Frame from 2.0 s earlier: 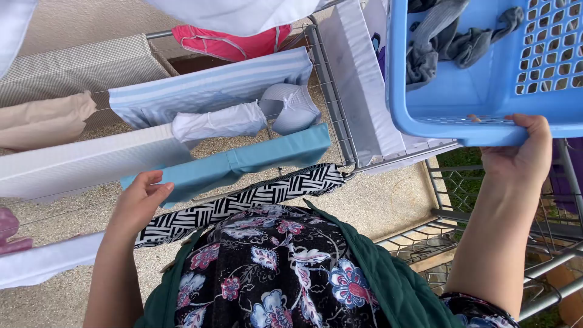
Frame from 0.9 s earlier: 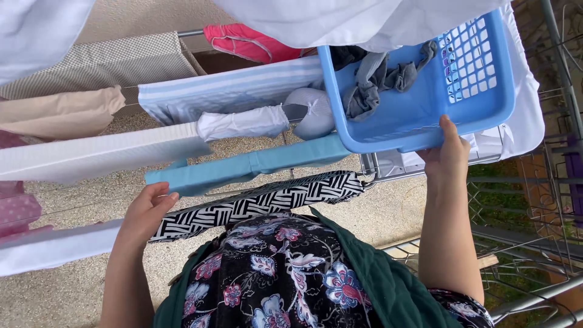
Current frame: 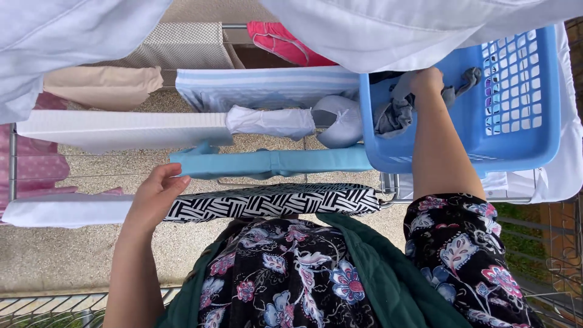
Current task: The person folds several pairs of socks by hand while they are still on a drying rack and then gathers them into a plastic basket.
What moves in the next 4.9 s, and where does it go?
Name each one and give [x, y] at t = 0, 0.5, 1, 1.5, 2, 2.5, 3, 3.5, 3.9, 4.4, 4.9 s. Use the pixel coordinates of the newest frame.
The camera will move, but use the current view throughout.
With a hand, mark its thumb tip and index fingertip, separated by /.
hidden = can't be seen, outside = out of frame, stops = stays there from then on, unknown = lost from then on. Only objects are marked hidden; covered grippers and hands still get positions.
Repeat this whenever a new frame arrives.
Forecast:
gray sock with ribbed cuff: [406, 87] [388, 95] [145, 170] [92, 180] [103, 175] [143, 160] [153, 158] [160, 139] [141, 160] [154, 157] [147, 172]
left hand: [186, 180]/[180, 169] [182, 173]/[179, 160] [134, 167]/[144, 155] [96, 163]/[89, 153] [93, 162]/[91, 159] [124, 181]/[101, 175] [141, 160]/[124, 146] [150, 142]/[144, 141] [130, 175]/[117, 166] [157, 161]/[142, 158] [129, 181]/[128, 176]
right hand: [414, 73]/[421, 76] [417, 104]/[410, 92] [149, 158]/[142, 145] [73, 148]/[91, 152] [96, 166]/[95, 160] [141, 135]/[139, 133] [148, 133]/[146, 125] [172, 135]/[167, 127] [139, 160]/[128, 147] [167, 143]/[165, 140] [144, 179]/[141, 161]

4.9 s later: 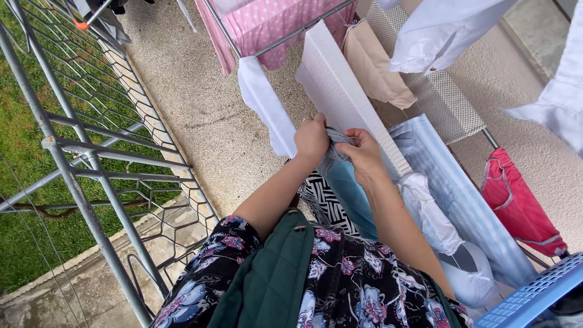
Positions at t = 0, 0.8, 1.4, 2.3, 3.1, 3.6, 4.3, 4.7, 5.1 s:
gray sock with ribbed cuff: [337, 142] [348, 132] [345, 142] [346, 151] [335, 174] [366, 161] [370, 157] [376, 152] [374, 153]
left hand: [320, 131]/[323, 128] [326, 139]/[328, 131] [336, 142]/[335, 137] [330, 149]/[334, 141] [337, 180]/[346, 171] [369, 166]/[376, 151] [367, 134]/[378, 142] [368, 172]/[366, 156] [318, 142]/[322, 137]
right hand: [336, 145]/[346, 134] [343, 138]/[351, 133] [348, 145]/[357, 144] [369, 129]/[363, 134] [349, 123]/[341, 135] [392, 134]/[376, 137] [436, 151]/[408, 147] [425, 143]/[412, 143] [462, 148]/[468, 148]

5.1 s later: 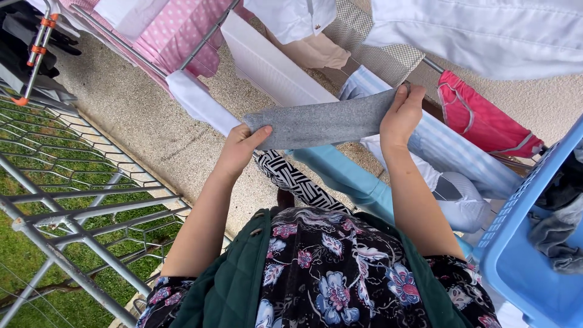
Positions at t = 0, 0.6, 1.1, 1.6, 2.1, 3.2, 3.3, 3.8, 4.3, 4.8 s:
gray sock with ribbed cuff: [323, 123] [322, 119] [318, 119] [300, 134] [274, 102] [276, 117] [276, 118] [276, 119] [270, 131] [269, 138]
left hand: [267, 132]/[269, 126] [245, 122]/[238, 112] [221, 112]/[225, 109] [306, 115]/[302, 106] [271, 87]/[259, 74] [219, 94]/[215, 83] [217, 93]/[214, 84] [197, 70]/[198, 72] [183, 70]/[184, 87] [194, 124]/[192, 127]
right hand: [404, 87]/[410, 85] [425, 81]/[429, 82] [420, 74]/[416, 78] [302, 104]/[294, 83] [297, 119]/[304, 108] [326, 104]/[328, 102] [330, 105]/[330, 103] [338, 99]/[334, 97] [329, 173]/[320, 163] [339, 136]/[339, 128]

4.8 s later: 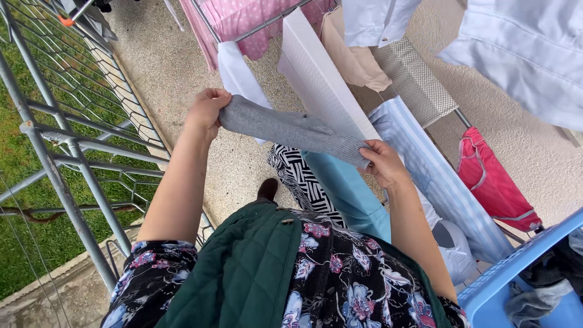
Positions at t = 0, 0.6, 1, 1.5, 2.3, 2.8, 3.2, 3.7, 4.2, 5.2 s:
gray sock with ribbed cuff: [293, 129] [275, 42] [262, 65] [253, 63] [271, 50] [263, 49] stops
left hand: [229, 93]/[226, 94] [216, 57]/[209, 53] [223, 78]/[216, 75] [225, 72]/[218, 69] [252, 26]/[255, 47] [243, 33]/[249, 48] [283, 49]/[293, 65] [291, 58]/[301, 73] [263, 76]/[278, 87] [265, 87]/[280, 97]
right hand: [358, 149]/[360, 143] [329, 23]/[332, 13] [273, 41]/[277, 40] [262, 40]/[263, 41] [266, 82]/[273, 93] [274, 109]/[275, 108] [335, 144]/[335, 138] [398, 250]/[400, 242] [433, 265]/[432, 258] [433, 267]/[431, 259]

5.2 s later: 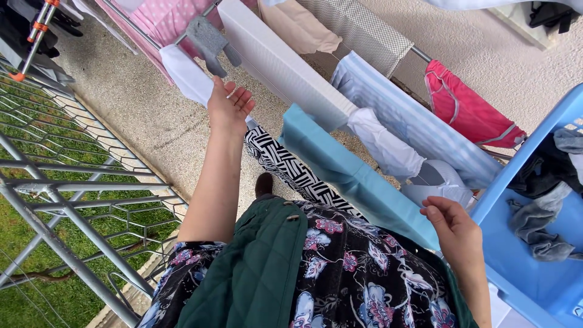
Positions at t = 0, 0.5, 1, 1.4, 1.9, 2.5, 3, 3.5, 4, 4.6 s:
gray sock with ribbed cuff: [542, 209] [542, 209] [542, 209] [542, 209] [542, 209] [529, 204] [554, 231] outside [345, 124] [279, 101]
left hand: [213, 78]/[234, 84] [222, 77]/[242, 85] [223, 77]/[241, 85] [231, 74]/[245, 82] [228, 76]/[239, 81] [230, 73]/[246, 82] [235, 74]/[251, 82] [245, 79]/[255, 87] [302, 106]/[301, 105] [280, 90]/[280, 94]
right hand: [431, 210]/[428, 202] [452, 215]/[450, 207] [529, 221]/[527, 214] outside outside [538, 205]/[536, 215] outside outside [353, 103]/[353, 95] [284, 96]/[288, 93]

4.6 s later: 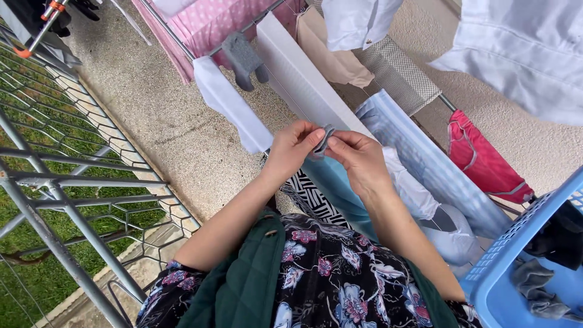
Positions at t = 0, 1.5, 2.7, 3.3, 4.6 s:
gray sock with ribbed cuff: [322, 142] [304, 146] [305, 145] [296, 148] [314, 144]
left hand: [323, 132]/[321, 133] [300, 152]/[292, 147] [303, 149]/[299, 144] [286, 138]/[283, 134] [316, 151]/[310, 137]
right hand: [327, 139]/[330, 135] [314, 146]/[311, 136] [307, 153]/[313, 147] [292, 149]/[297, 136] [323, 139]/[326, 134]

